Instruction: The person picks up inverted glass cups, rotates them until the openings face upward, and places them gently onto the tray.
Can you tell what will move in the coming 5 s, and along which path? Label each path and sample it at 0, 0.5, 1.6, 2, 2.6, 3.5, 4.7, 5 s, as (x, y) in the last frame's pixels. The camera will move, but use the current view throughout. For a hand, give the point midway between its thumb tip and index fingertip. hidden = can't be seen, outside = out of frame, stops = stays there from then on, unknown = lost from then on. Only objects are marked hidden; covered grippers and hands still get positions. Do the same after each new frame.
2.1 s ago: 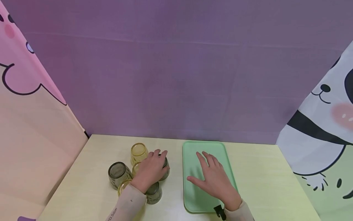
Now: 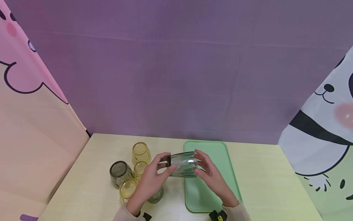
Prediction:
gray glass cup: (183, 165) (182, 165) (195, 153) (197, 148) (196, 145) stops
gray glass cup: (157, 196) (157, 196) (157, 196) (157, 196) (157, 196) (157, 196) (159, 192) (162, 189)
left hand: (170, 159) (170, 159) (160, 173) (157, 180) (156, 184) (155, 186) (156, 186) (158, 183)
right hand: (190, 158) (189, 160) (193, 149) (193, 144) (190, 141) (189, 139) (195, 152) (196, 158)

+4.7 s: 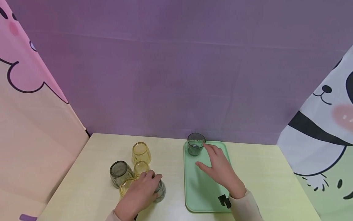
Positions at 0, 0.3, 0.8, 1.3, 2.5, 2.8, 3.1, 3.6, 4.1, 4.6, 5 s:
gray glass cup: (159, 191) (162, 188) (167, 185) (171, 182) (180, 174) (180, 174) (180, 174) (183, 173) (193, 166) (200, 162) (207, 159)
left hand: (156, 185) (158, 183) (162, 181) (166, 177) (169, 172) (169, 172) (169, 172) (168, 172) (155, 177) (142, 182) (136, 181)
right hand: (195, 152) (197, 158) (197, 164) (196, 166) (188, 168) (187, 169) (186, 170) (189, 168) (195, 163) (199, 159) (204, 156)

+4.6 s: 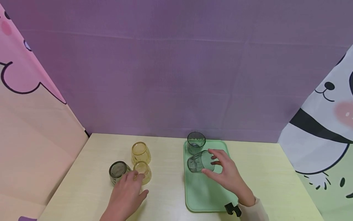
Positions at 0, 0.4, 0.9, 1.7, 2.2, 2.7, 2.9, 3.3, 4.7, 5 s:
gray glass cup: (201, 162) (207, 159) (214, 152) (214, 144) stops
large yellow glass cup: (127, 193) (127, 193) (127, 193) (127, 193) (135, 184) (137, 186) (139, 188) (143, 190) (164, 173) (167, 172)
left hand: (142, 182) (136, 182) (135, 183) (133, 185) (133, 185) (134, 186) (137, 186) (141, 186) (154, 174) (155, 173)
right hand: (199, 159) (204, 155) (209, 149) (210, 140) (209, 140) (210, 142) (209, 145) (207, 152) (197, 166) (195, 169)

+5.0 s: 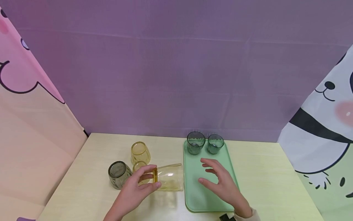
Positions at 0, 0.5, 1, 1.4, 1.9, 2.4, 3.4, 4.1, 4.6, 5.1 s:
large yellow glass cup: (168, 177) (170, 176) (171, 175) (172, 175) (179, 172) (189, 165) (198, 160) stops
large smoky glass cup: (119, 174) (119, 174) (119, 174) (119, 174) (119, 174) (119, 174) (119, 174) (119, 174) (124, 168) (123, 170)
left hand: (155, 173) (156, 172) (156, 171) (157, 172) (154, 172) (145, 169) (127, 165) (122, 166) stops
right hand: (195, 169) (186, 171) (181, 171) (181, 170) (185, 167) (191, 161) (193, 156) stops

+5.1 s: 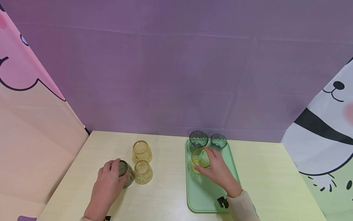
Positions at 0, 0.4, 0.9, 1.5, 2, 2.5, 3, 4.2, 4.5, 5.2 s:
large smoky glass cup: (126, 173) (125, 176) (127, 185) (139, 189) (151, 186) (159, 180) (163, 174) (178, 177) (184, 176) (198, 178)
left hand: (121, 166) (120, 167) (123, 172) (135, 173) (141, 172) (144, 169) (148, 167) (154, 170) (149, 168) (141, 165)
right hand: (195, 156) (196, 155) (196, 155) (195, 158) (193, 162) (188, 166) (180, 170) (182, 171) (184, 171) (194, 172)

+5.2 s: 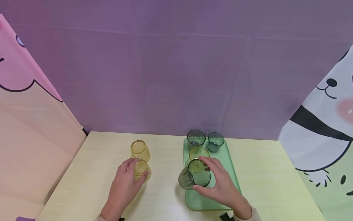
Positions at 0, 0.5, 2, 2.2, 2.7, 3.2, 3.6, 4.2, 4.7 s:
large smoky glass cup: (195, 175) (210, 174) (219, 159) stops
small yellow glass cup: (142, 170) (142, 170) (142, 170) (142, 170) (144, 170) (148, 172) (156, 173) (169, 174) (173, 174)
left hand: (140, 165) (139, 164) (139, 164) (138, 164) (138, 163) (142, 164) (147, 165) (153, 168) (157, 168)
right hand: (191, 170) (204, 169) (213, 153) (213, 154) (213, 153) (209, 155) (203, 160) (190, 168) (180, 172)

